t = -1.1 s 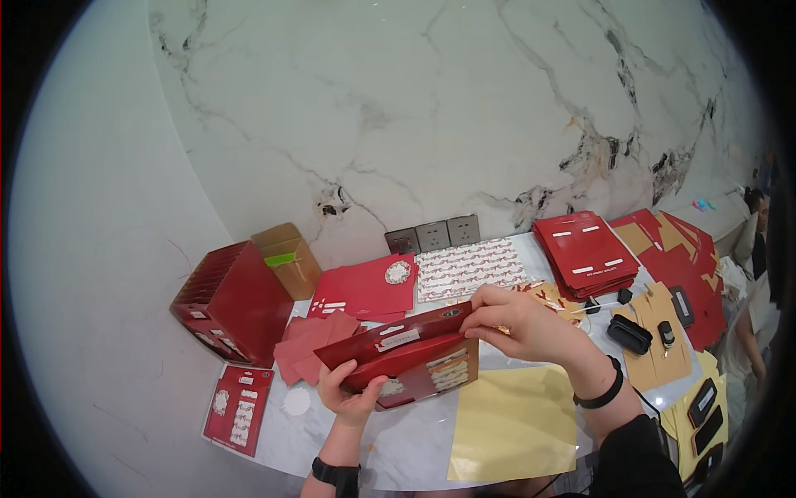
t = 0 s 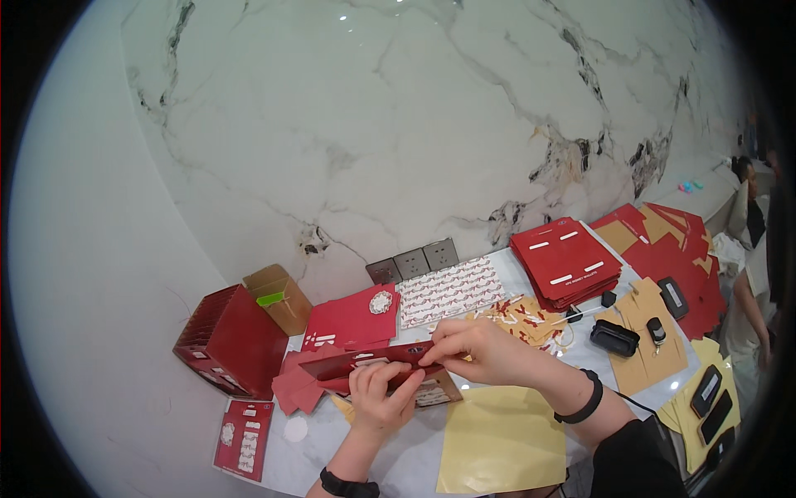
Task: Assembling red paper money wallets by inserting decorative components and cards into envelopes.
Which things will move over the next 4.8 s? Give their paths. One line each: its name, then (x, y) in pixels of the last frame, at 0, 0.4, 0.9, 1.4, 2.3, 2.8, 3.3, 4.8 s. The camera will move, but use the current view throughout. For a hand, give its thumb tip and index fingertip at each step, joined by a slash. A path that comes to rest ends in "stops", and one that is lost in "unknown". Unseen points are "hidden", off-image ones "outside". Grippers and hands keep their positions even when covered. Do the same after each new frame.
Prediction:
red money wallet package with window: (388, 367) (397, 357) (399, 355) (408, 356) (388, 356) (389, 344) (406, 345) (402, 363)
left hand: (412, 384)/(423, 373) (415, 382)/(416, 370) (428, 380)/(423, 369) (431, 383)/(416, 363) (424, 375)/(428, 363) (428, 367)/(428, 348) (378, 348)/(370, 337) (398, 383)/(378, 363)
right hand: (445, 362)/(429, 360) (441, 357)/(431, 353) (444, 352)/(413, 333) (439, 353)/(408, 334) (439, 352)/(429, 340) (442, 339)/(435, 316) (466, 320)/(456, 320) (440, 359)/(433, 345)

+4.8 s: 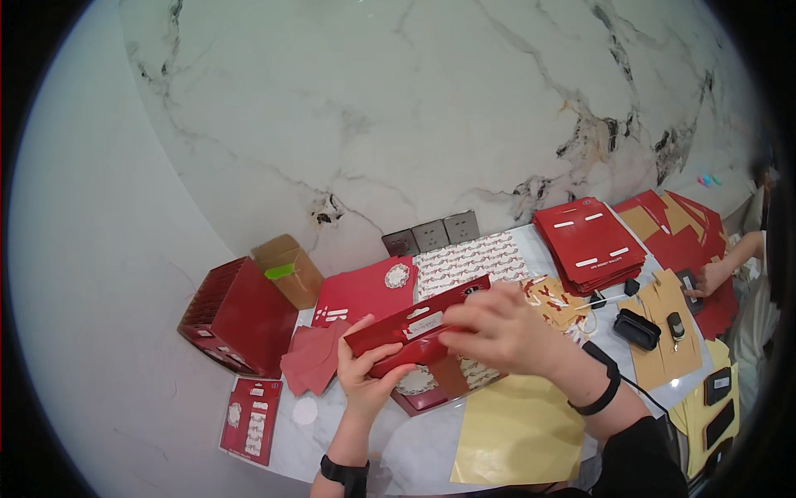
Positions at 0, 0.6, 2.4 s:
left hand: (418, 368)/(398, 346) (427, 381)/(407, 359) (396, 378)/(369, 370)
right hand: (467, 345)/(462, 331) (445, 376)/(438, 354) (486, 328)/(478, 321)

